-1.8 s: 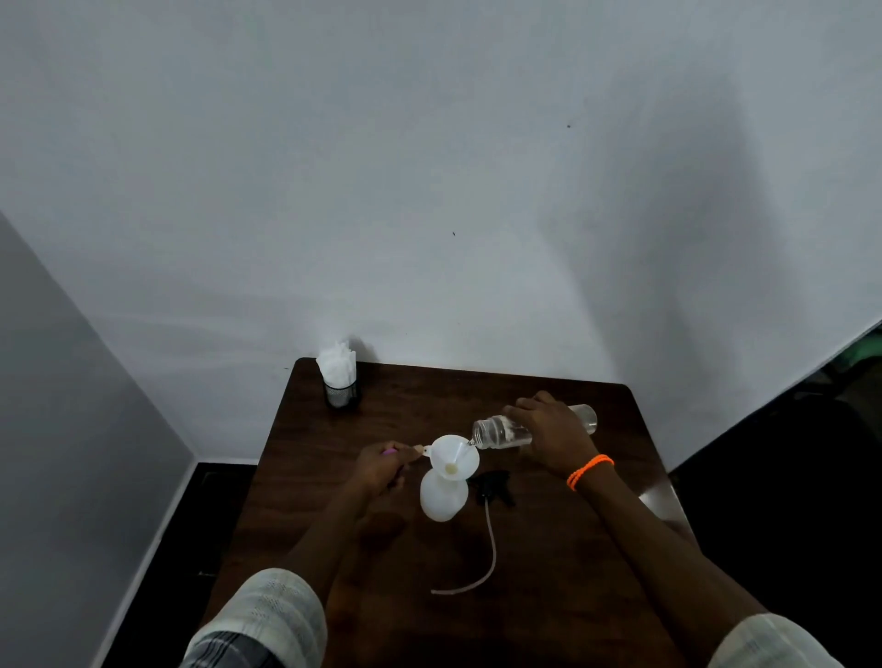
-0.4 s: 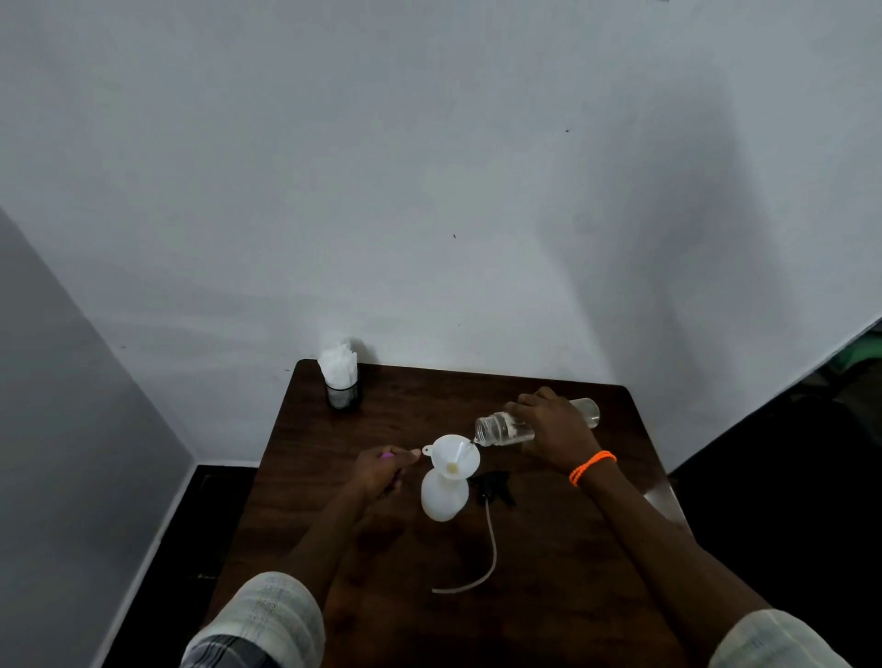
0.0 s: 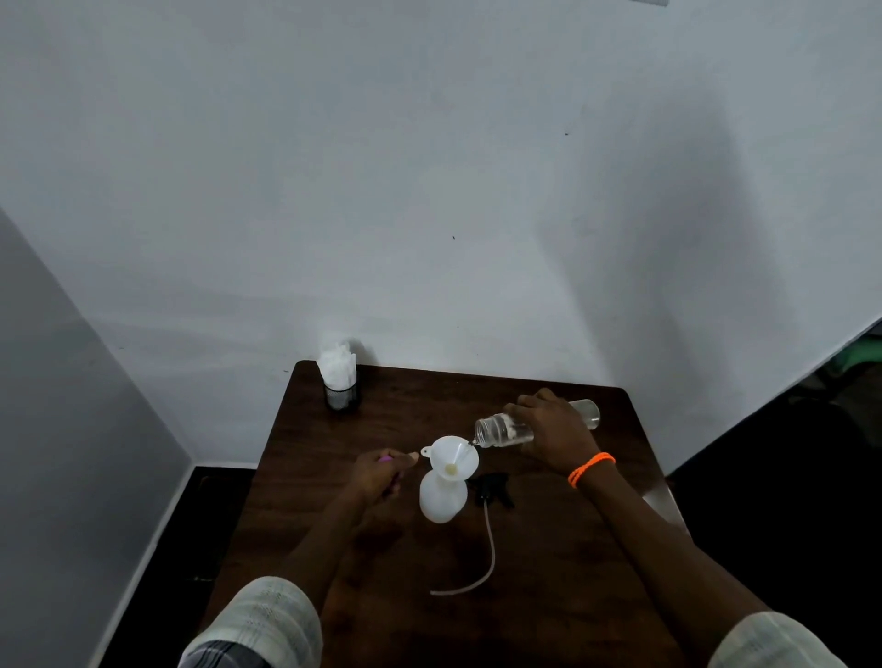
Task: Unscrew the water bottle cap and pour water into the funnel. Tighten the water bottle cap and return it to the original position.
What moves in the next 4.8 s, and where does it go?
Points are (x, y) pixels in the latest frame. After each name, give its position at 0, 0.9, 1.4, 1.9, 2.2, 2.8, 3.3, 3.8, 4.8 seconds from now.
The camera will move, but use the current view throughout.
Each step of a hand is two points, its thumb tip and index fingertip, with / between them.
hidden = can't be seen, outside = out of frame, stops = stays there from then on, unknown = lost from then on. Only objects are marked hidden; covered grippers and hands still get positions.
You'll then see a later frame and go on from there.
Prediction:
clear water bottle: (532, 424) (533, 425) (531, 425) (530, 428) (524, 433) (507, 416) (496, 405) (495, 395) (489, 386)
purple bottle cap: (386, 460) (386, 460) (385, 472) (388, 453) (391, 427) (474, 355) (480, 338) (494, 327) (492, 322)
left hand: (417, 459)/(409, 470) (417, 458)/(408, 469) (383, 450)/(397, 468) (393, 429)/(391, 446) (407, 428)/(392, 423) (484, 372)/(472, 345) (493, 353)/(489, 327) (474, 334)/(478, 319) (471, 323)/(470, 322)
right hand: (526, 449)/(509, 415) (527, 453)/(512, 418) (525, 452)/(510, 419) (525, 455)/(511, 420) (513, 454)/(503, 415) (488, 419)/(494, 392) (480, 402)/(488, 381) (483, 387)/(488, 365) (479, 380)/(485, 353)

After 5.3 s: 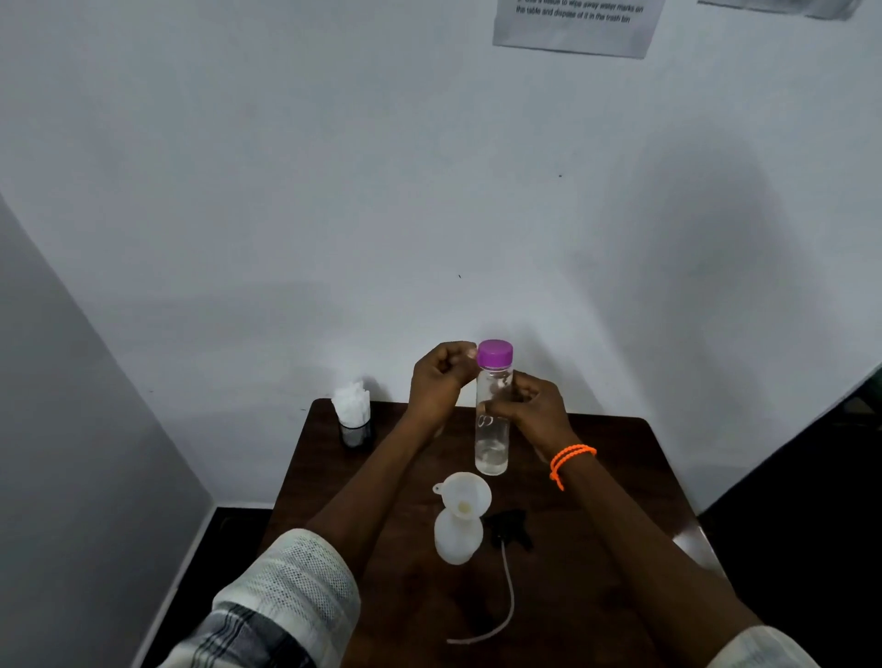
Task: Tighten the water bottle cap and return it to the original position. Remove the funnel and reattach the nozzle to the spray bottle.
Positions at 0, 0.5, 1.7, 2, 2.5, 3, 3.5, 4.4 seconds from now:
clear water bottle: (493, 417) (491, 413) (470, 408) (451, 406) (426, 405) stops
purple bottle cap: (495, 354) (495, 351) (472, 350) (452, 358) (427, 374) stops
left hand: (476, 357)/(475, 353) (474, 353)/(476, 354) (463, 348)/(474, 341) (449, 361)/(446, 372) (416, 393)/(427, 401) (413, 387)/(425, 404) (408, 413)/(425, 437) (435, 483)/(442, 487)
right hand: (482, 411)/(488, 387) (482, 407)/(488, 382) (460, 403)/(465, 379) (439, 396)/(448, 381) (417, 394)/(426, 386) (410, 389)/(424, 391) (431, 420)/(450, 401) (489, 487)/(489, 481)

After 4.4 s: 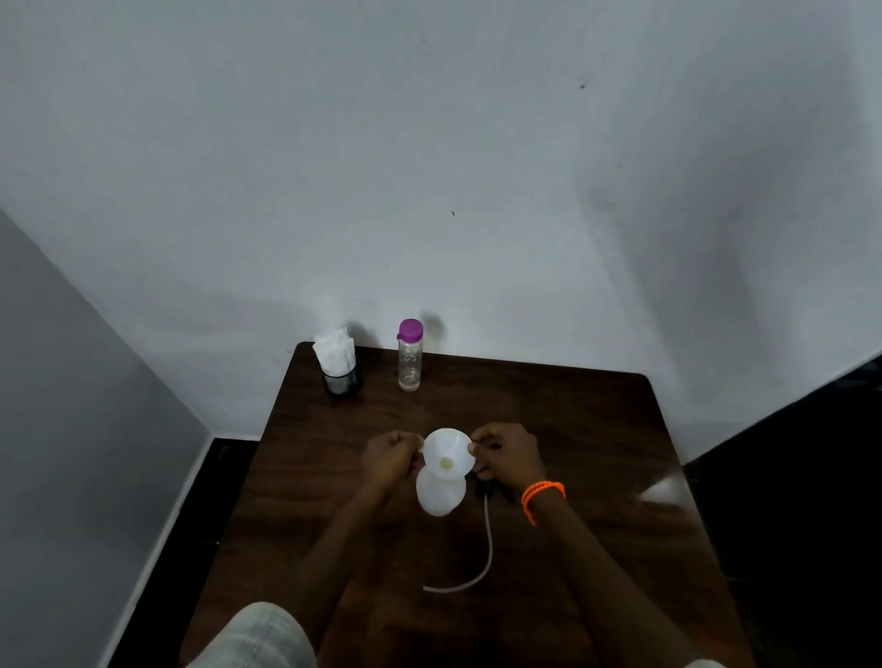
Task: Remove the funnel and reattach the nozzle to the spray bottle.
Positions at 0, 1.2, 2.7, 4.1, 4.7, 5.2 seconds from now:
white plastic funnel: (448, 453) (453, 430) (457, 384) stops
white spray bottle: (440, 492) (440, 492) (440, 492) (439, 483) (427, 478) (433, 478)
black spray nozzle with tube: (489, 489) (489, 489) hidden (509, 447) (513, 334) (474, 328)
left hand: (416, 445)/(423, 448) (423, 419)/(429, 421) (438, 402)/(441, 399) (442, 515)/(432, 460) (444, 509)/(418, 457) (444, 521)/(422, 454)
right hand: (473, 451)/(474, 444) (481, 430)/(475, 419) (474, 413)/(487, 397) (488, 458)/(505, 463) (488, 348)/(514, 356) (455, 346)/(488, 337)

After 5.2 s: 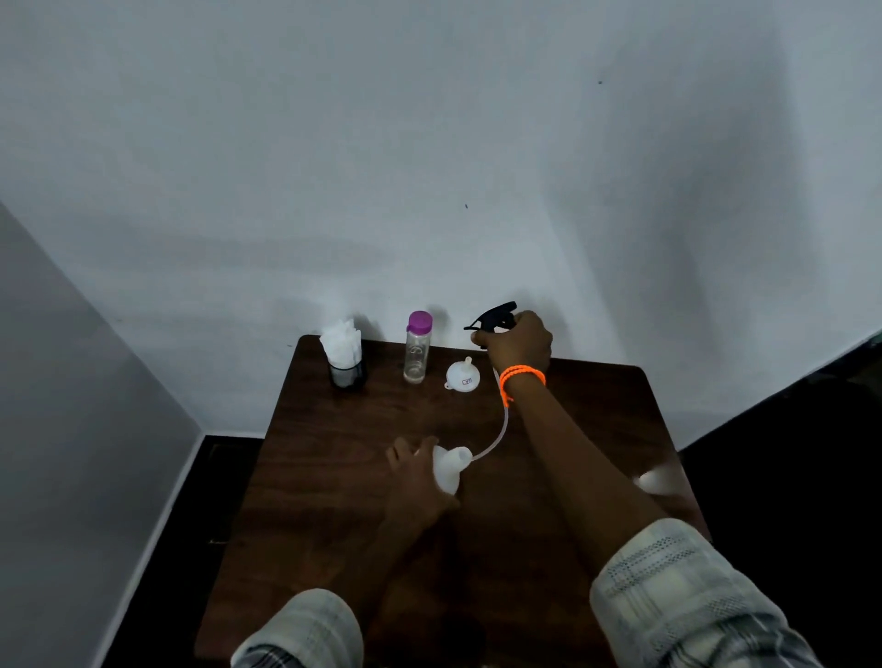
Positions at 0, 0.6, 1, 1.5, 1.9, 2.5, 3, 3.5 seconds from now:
white spray bottle: (448, 467) (448, 434) (465, 437) (476, 437) (478, 440) (470, 432) (470, 423) (473, 417)
black spray nozzle with tube: (493, 318) (484, 371) (498, 382) (501, 390) (498, 397) (493, 395) (492, 380) (490, 374)
left hand: (462, 508)/(437, 444) (466, 447)/(436, 424) (487, 469)/(452, 416) (506, 465)/(464, 412) (513, 469)/(466, 413) (496, 453)/(459, 416) (491, 441)/(460, 406) (491, 428)/(465, 402)
right hand: (473, 337)/(504, 328) (454, 394)/(485, 368) (487, 411)/(492, 382) (489, 414)/(485, 390) (485, 422)/(485, 402) (459, 409)/(489, 413) (462, 406)/(482, 398) (464, 398)/(481, 389)

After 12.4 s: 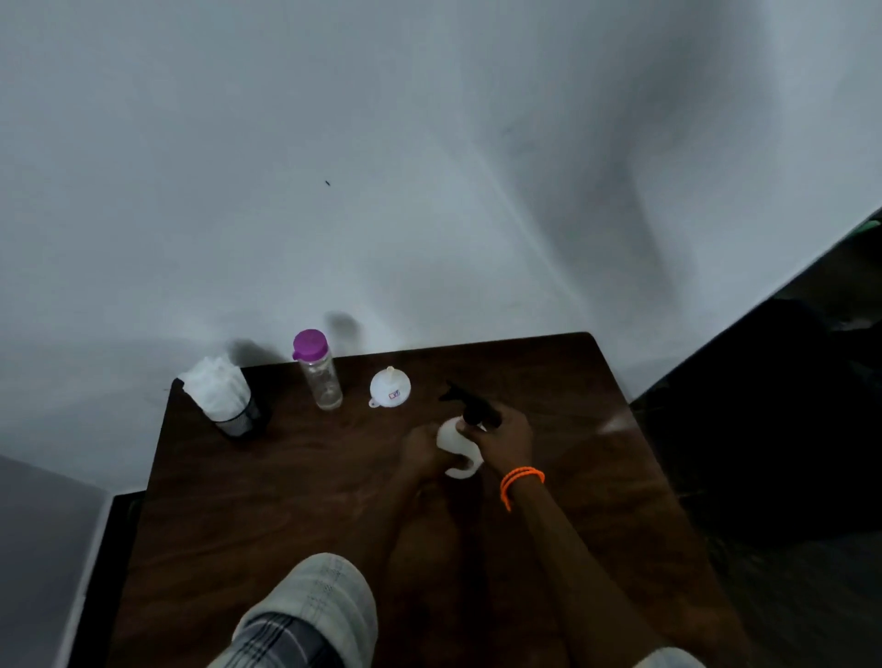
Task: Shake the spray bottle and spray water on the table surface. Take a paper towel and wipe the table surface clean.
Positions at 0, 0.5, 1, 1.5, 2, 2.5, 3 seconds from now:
white spray bottle: (459, 446) (451, 378) (448, 373) stops
black spray nozzle with tube: (473, 406) (461, 342) (454, 339) stops
right hand: (458, 428)/(473, 412) (455, 369)/(467, 352) (447, 370)/(473, 355) (312, 452)/(313, 448) (223, 402)/(222, 395) (215, 401)/(213, 402) (216, 402)/(214, 403)

